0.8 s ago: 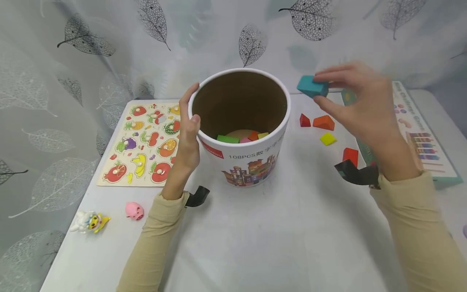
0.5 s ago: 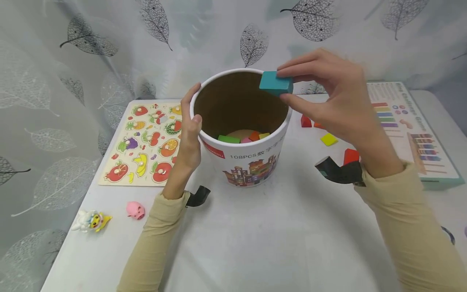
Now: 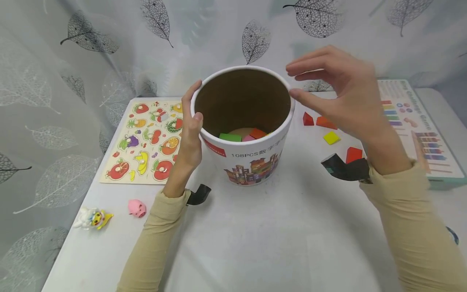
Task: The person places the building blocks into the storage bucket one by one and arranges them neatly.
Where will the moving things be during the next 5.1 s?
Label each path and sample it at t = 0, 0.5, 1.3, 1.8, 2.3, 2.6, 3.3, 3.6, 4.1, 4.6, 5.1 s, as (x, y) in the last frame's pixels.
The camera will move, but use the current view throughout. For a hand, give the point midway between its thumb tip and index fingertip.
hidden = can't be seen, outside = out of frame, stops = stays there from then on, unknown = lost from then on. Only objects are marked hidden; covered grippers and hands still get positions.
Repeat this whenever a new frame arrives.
yellow cube block: (332, 138) (332, 138) (319, 143) (327, 110) (272, 86) (266, 132) hidden hidden hidden hidden hidden
red rectangular block: (354, 155) (354, 155) (354, 155) (354, 155) (354, 155) (354, 155) (354, 155) (354, 159) (328, 162) (330, 141) (278, 89)
right hand: (295, 84) (329, 126) (319, 144) (326, 112) (280, 91) (279, 92) (344, 147) (346, 159) (323, 164) (326, 143) (282, 92)

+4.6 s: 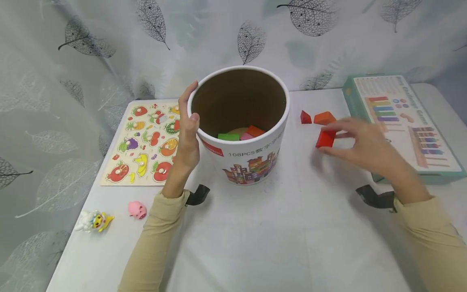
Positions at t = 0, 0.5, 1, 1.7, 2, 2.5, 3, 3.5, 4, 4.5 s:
red rectangular block: (325, 139) (271, 88) (251, 133) stops
orange trapezoid block: (325, 118) (325, 118) (325, 118) (325, 118) (323, 120) (328, 100) (263, 81) hidden hidden hidden
right hand: (323, 141) (275, 91) (277, 93) (321, 109) (325, 118) (328, 98) (272, 84) (267, 83) (304, 99) (305, 118)

